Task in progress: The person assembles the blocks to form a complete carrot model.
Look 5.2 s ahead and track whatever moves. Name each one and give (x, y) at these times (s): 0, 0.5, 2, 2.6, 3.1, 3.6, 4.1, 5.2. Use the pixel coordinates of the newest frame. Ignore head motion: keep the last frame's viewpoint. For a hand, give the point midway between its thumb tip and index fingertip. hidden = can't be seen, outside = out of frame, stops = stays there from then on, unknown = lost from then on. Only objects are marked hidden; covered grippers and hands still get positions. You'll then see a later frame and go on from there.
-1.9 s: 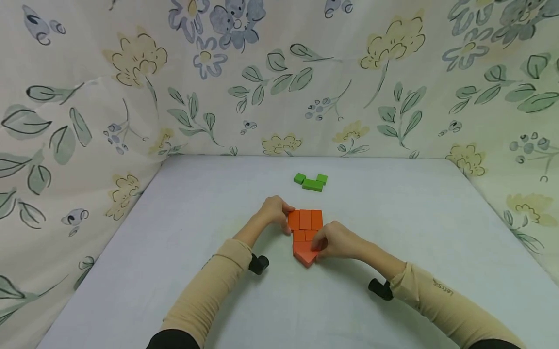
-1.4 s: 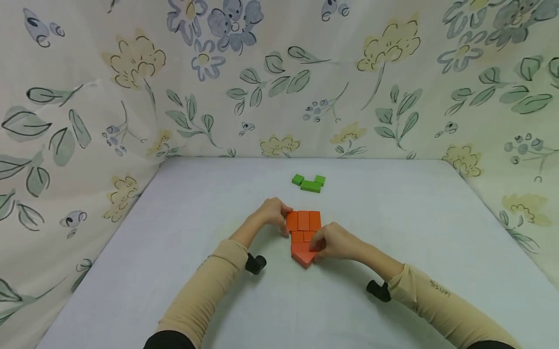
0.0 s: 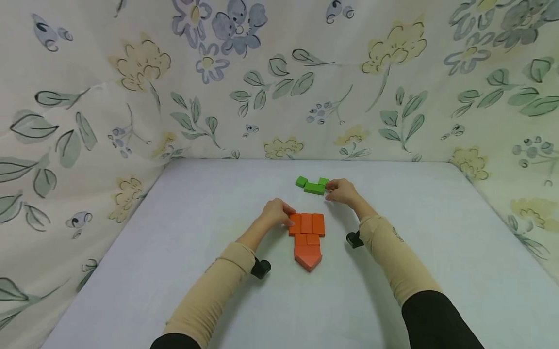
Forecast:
long green rectangular block: (314, 189) (315, 189) (305, 204) stops
small green square block: (301, 181) (301, 181) (301, 181) (301, 181) (301, 181) (301, 181) (300, 181) (296, 194)
right hand: (326, 192) (323, 190) (313, 205) (312, 204) (312, 205) (311, 205) (306, 183) (297, 193)

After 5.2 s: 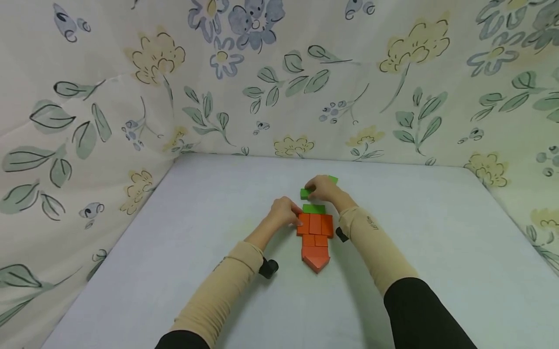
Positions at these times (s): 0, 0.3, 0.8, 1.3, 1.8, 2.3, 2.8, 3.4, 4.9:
small green square block: (334, 179) (334, 179) (334, 179) (334, 179) (334, 179) (334, 179) (332, 181) (330, 182) (323, 198)
right hand: (307, 193) (304, 197) (304, 199) (304, 197) (304, 198) (304, 198) (317, 178) (330, 184) (324, 198)

